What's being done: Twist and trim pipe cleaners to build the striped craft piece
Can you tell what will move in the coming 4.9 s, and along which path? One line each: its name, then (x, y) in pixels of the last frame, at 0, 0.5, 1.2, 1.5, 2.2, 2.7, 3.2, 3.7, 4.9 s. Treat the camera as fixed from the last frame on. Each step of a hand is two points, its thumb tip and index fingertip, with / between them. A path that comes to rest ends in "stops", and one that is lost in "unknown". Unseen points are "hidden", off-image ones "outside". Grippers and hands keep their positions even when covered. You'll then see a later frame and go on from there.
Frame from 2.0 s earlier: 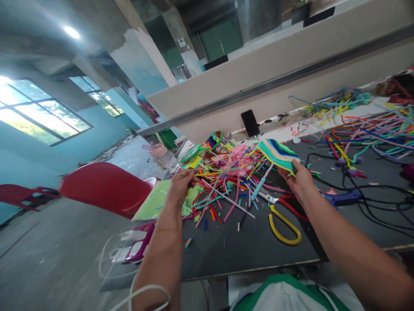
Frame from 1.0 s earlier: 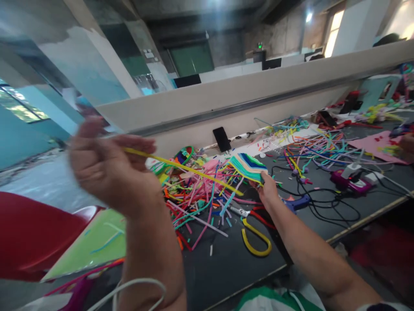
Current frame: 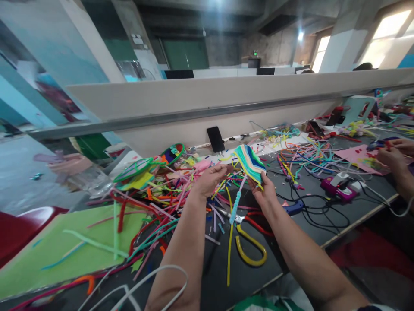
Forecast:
striped pipe cleaner craft piece: (250, 164) (249, 165) (246, 166) (241, 169) (214, 153) (214, 152) (197, 150) (203, 152) (201, 157)
long yellow pipe cleaner: (231, 232) (231, 232) (231, 232) (231, 232) (229, 235) (219, 209) (231, 173) (238, 164) (233, 175)
left hand: (228, 170)/(232, 168) (232, 171)/(235, 172) (230, 172)/(240, 176) (239, 178)/(237, 176) (216, 167)/(213, 167) (217, 167)/(213, 165) (206, 164)/(204, 162) (209, 166)/(207, 164) (206, 168)/(203, 162)
right hand: (261, 172)/(257, 170) (262, 173)/(257, 170) (261, 171)/(258, 169) (260, 172)/(255, 169) (232, 214)/(226, 217) (235, 202)/(231, 204) (259, 176)/(255, 174) (260, 175)/(257, 173) (259, 177)/(253, 172)

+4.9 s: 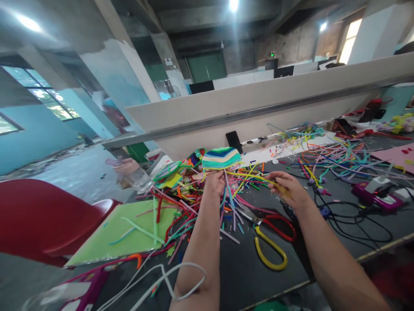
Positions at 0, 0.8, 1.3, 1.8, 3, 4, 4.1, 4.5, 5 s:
striped pipe cleaner craft piece: (221, 160) (246, 162) (271, 171) (274, 173) (257, 158) (271, 164) stops
long yellow pipe cleaner: (251, 176) (254, 177) (262, 179) (269, 177) (255, 170) (274, 177) (274, 177) (269, 177) (270, 179)
left hand: (226, 170)/(223, 164) (248, 176)/(244, 170) (263, 190)/(264, 182) (269, 190)/(271, 183) (261, 172)/(257, 174) (271, 179)/(267, 180) stops
right hand: (277, 180)/(271, 174) (270, 182)/(264, 179) (265, 185)/(260, 184) (273, 180)/(269, 178) (266, 183)/(264, 174) (273, 179)/(273, 179) unknown

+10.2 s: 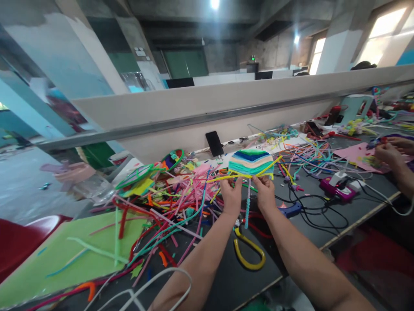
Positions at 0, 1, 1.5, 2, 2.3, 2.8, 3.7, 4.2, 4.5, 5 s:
left hand: (241, 178)/(234, 181) (250, 180)/(247, 183) (251, 180)/(249, 183) (249, 181)/(247, 183) (250, 181)/(248, 183) (249, 181)/(246, 185) (245, 179)/(243, 181) (244, 179)/(243, 182) (248, 180)/(245, 177) (246, 180)/(244, 178)

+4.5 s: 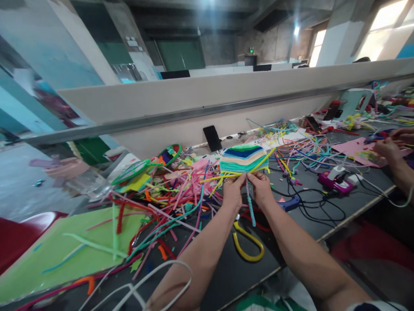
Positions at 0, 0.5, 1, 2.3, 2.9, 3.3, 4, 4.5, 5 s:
striped pipe cleaner craft piece: (244, 159) (242, 159) (242, 160) (238, 160) (237, 159) (238, 160) (234, 159) stops
long yellow pipe cleaner: (243, 174) (242, 174) (241, 174) (235, 173) stops
left hand: (247, 174)/(244, 171) (245, 174)/(243, 172) (246, 175)/(244, 173) (241, 173)/(240, 173) (241, 173)/(238, 172) (241, 172)/(238, 172) (238, 172)/(235, 172) stops
right hand: (248, 174)/(248, 175) (246, 177)/(247, 175) (246, 177)/(248, 175) (264, 166)/(266, 168) (262, 166)/(263, 169) (261, 166)/(263, 168) (255, 169)/(254, 170) (256, 169)/(254, 173) (253, 172)/(252, 174)

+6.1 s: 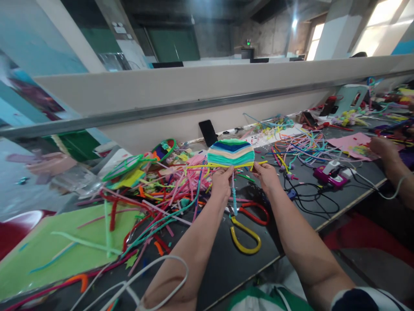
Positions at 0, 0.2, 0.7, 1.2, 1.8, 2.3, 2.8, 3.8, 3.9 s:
striped pipe cleaner craft piece: (231, 154) (232, 154) (234, 155) (227, 156) (229, 156) (230, 157) (229, 153) (240, 155) (241, 154)
long yellow pipe cleaner: (230, 167) (230, 167) (232, 168) (227, 168) (230, 168) (230, 169) (229, 166) (240, 168) (241, 168)
right hand: (254, 162)/(253, 165) (254, 162)/(255, 167) (255, 161)/(254, 166) (258, 162)/(256, 159) (250, 166)/(251, 161) (250, 166)/(251, 162) (258, 160)/(257, 155) (247, 168)/(250, 166) (246, 168)/(250, 166)

